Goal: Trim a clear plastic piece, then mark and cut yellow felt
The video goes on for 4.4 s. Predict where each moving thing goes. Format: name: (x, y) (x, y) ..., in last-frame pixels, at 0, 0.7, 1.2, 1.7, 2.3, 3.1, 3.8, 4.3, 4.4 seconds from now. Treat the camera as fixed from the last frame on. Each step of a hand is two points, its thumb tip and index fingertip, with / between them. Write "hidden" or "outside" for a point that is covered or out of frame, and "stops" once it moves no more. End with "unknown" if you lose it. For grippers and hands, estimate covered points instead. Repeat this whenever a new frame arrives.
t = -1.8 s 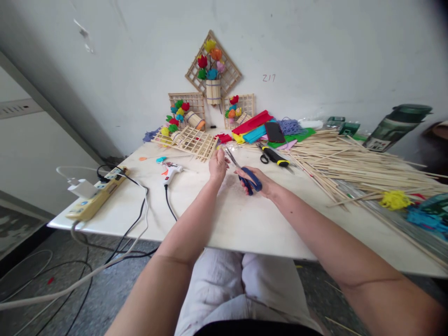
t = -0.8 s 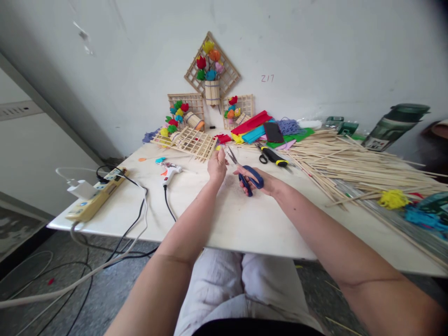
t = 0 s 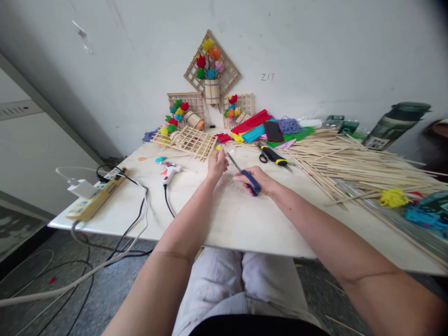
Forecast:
right hand: (232, 179)/(237, 178) (232, 180)/(236, 180) (236, 179)/(241, 177) (246, 174)/(246, 170) (237, 177)/(242, 175) (239, 174)/(244, 173) (240, 174)/(244, 171) (237, 174)/(246, 170) (236, 174)/(248, 166)

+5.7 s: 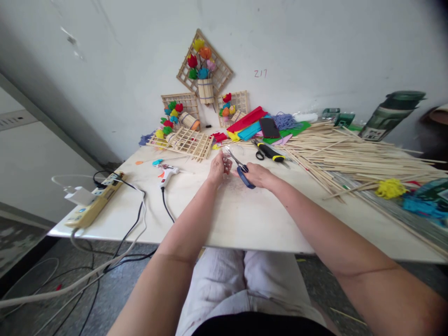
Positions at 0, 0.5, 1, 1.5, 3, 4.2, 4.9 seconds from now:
blue-handled scissors: (241, 170) (241, 171) (241, 171) (241, 170) (251, 169) (262, 162) (262, 162)
clear plastic piece: (230, 157) (231, 157) (231, 157) (227, 157) (213, 152) (232, 166) (232, 162)
left hand: (220, 149)/(229, 158) (224, 149)/(230, 159) (225, 148)/(230, 158) (221, 148)/(227, 157) (206, 149)/(213, 149) (218, 148)/(233, 160) (219, 147)/(229, 154)
right hand: (231, 173)/(243, 175) (231, 173)/(243, 177) (232, 174)/(244, 176) (234, 174)/(244, 175) (246, 171)/(260, 168) (240, 176)/(236, 150) (241, 177)/(237, 148)

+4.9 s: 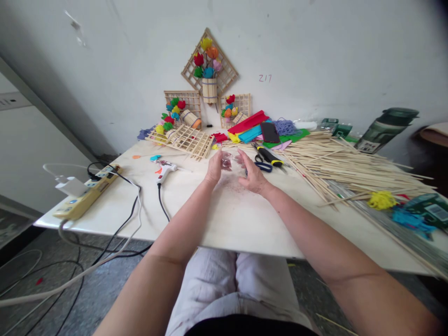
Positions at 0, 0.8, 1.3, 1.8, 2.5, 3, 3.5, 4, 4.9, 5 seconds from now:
blue-handled scissors: (260, 165) (260, 165) (260, 165) (260, 165) (247, 168) (246, 167) (250, 172) stops
clear plastic piece: (232, 163) (236, 162) (238, 162) (234, 166) (238, 167) (240, 166) (243, 167) (238, 162) (247, 149) (250, 145)
left hand: (220, 147)/(229, 155) (226, 149)/(238, 154) (235, 152)/(243, 155) unknown
right hand: (240, 178)/(237, 149) (231, 172)/(243, 147) (234, 169)/(244, 145) (230, 180)/(236, 150) (250, 166)/(247, 159) (250, 167)/(247, 161) (257, 164)/(251, 160) (238, 168)/(243, 156) (255, 157)/(257, 156) (256, 155)/(258, 156)

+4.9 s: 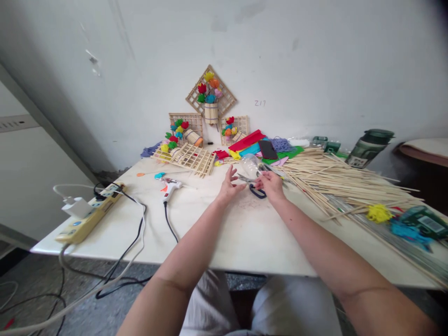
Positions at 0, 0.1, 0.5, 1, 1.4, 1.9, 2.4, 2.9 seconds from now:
blue-handled scissors: (254, 188) (254, 188) (254, 188) (254, 188) (253, 186) (253, 186) (247, 171) (231, 159)
clear plastic piece: (250, 166) (253, 163) (229, 143) hidden hidden hidden hidden hidden
left hand: (246, 185)/(231, 165) (241, 182)/(228, 167) (235, 182)/(229, 172) (234, 181)/(229, 173) (231, 178)/(232, 175) stops
right hand: (258, 174)/(259, 173) (259, 172)/(261, 173) (236, 150)/(236, 151) (240, 159)/(240, 166) (256, 188)/(258, 185) (254, 188)/(255, 180) (245, 170)/(245, 167) (231, 159)/(234, 156)

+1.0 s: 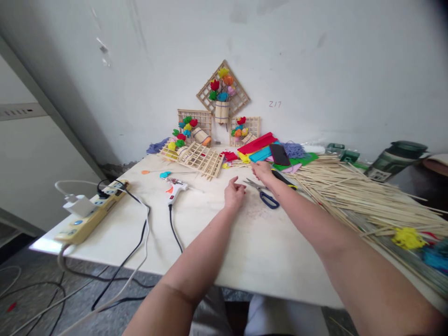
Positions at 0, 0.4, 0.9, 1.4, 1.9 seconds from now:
blue-handled scissors: (263, 193) (263, 193) (263, 193) (258, 176) (240, 161)
right hand: (251, 164)/(251, 170) (268, 196)/(269, 192) (265, 196)/(266, 187) (256, 176)/(256, 172) (240, 162)/(244, 159)

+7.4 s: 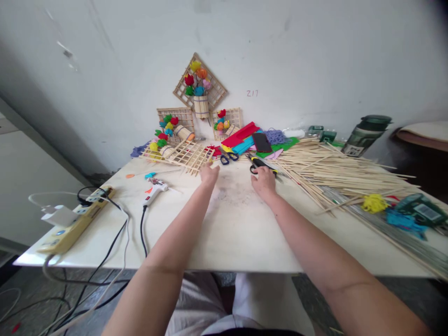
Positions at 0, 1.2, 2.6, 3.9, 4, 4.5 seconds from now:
black and yellow pliers: (262, 165) (258, 162) hidden (219, 151) stops
right hand: (254, 175)/(253, 171) (263, 165)/(263, 161) unknown

